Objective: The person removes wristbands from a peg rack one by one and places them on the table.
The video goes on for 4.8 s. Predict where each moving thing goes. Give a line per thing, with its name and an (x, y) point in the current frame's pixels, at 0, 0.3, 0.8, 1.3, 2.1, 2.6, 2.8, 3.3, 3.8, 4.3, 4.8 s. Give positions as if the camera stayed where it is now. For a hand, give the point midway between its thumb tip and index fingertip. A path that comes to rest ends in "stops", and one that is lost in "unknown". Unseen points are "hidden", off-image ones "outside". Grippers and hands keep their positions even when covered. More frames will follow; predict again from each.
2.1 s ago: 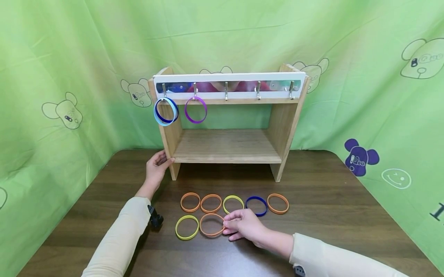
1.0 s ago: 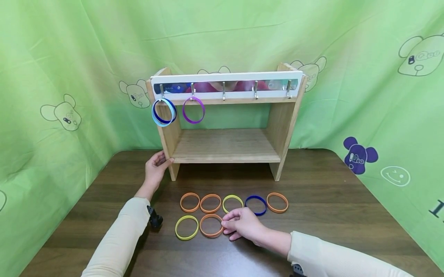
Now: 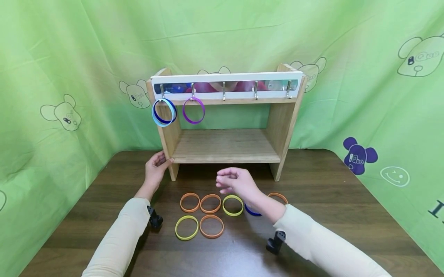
purple wristband: (194, 110) (194, 110) (194, 110) (194, 110) (194, 110) (193, 106) (193, 106) (196, 119) (209, 140) (218, 168) (231, 188)
right hand: (229, 177) (223, 155) (214, 127) (211, 120) (211, 118) (211, 114) (211, 114) (217, 124) (232, 144) (240, 169) (252, 188)

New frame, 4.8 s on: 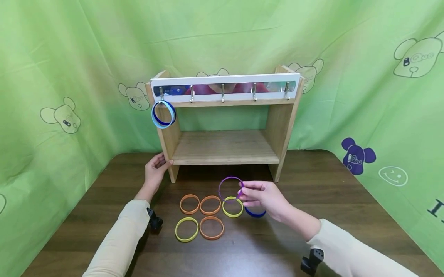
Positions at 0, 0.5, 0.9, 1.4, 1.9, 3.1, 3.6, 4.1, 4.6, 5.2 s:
purple wristband: (231, 189) (237, 206) (238, 218) (238, 227) stops
right hand: (252, 189) (259, 205) (259, 215) (259, 223) (256, 225) (257, 214) (246, 188) (228, 160) (203, 139) (184, 127)

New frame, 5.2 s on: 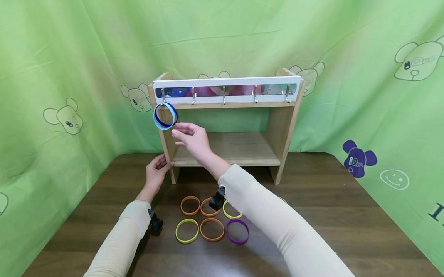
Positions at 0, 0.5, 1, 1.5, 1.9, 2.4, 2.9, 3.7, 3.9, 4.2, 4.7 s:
light blue wristband: (164, 116) (164, 116) (164, 116) (162, 115) (163, 112) (184, 123) (212, 153) (244, 190) (250, 197) (257, 207) (263, 224)
right hand: (186, 128) (183, 125) (183, 124) (183, 122) (185, 118) (206, 126) (234, 154) (264, 187) (270, 193) (277, 204) (283, 219)

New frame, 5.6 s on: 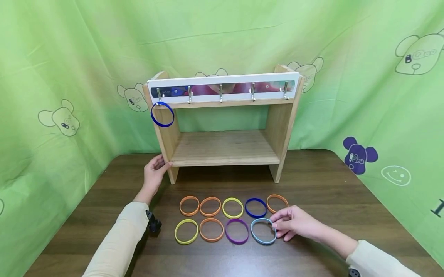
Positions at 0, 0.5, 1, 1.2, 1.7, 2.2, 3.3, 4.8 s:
right hand: (282, 225) (282, 224) (282, 220) (279, 213) (257, 190) (227, 162) (185, 120) (189, 115)

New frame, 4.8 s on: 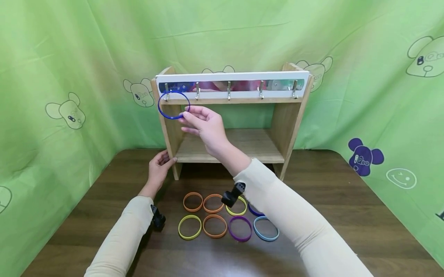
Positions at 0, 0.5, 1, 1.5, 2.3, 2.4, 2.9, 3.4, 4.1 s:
dark blue wristband: (174, 105) (210, 129) (244, 155) (266, 178) (286, 207) (288, 210) (295, 220) (295, 226) (294, 226)
right hand: (196, 111) (232, 132) (266, 154) (287, 175) (307, 202) (308, 205) (316, 215) (316, 220) (315, 220)

